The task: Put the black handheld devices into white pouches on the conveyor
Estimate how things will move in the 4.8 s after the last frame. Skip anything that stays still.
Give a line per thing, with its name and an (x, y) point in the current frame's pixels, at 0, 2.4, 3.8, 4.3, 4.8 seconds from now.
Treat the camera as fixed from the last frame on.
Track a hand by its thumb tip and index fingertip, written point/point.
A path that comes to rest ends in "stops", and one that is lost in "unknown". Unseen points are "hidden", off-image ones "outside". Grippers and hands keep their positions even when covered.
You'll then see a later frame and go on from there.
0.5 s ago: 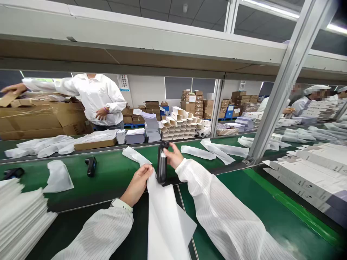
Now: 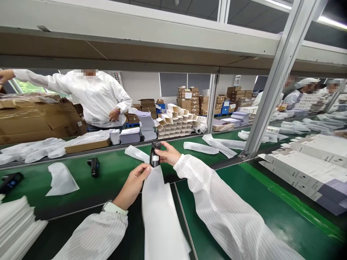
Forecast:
white pouch: (162, 215) (214, 147) stops
black handheld device: (94, 166) (94, 166) (152, 153) (151, 165) hidden
white pouch: hidden (159, 199) (159, 212) (156, 205) (159, 187)
left hand: (150, 170)/(152, 172) (157, 190)/(156, 189) (152, 186)/(151, 190) (150, 177)/(150, 180) (149, 176)/(151, 172)
right hand: (155, 151)/(155, 147) (158, 185)/(153, 181) (154, 156)/(158, 144) (149, 163)/(152, 161) (162, 148)/(164, 153)

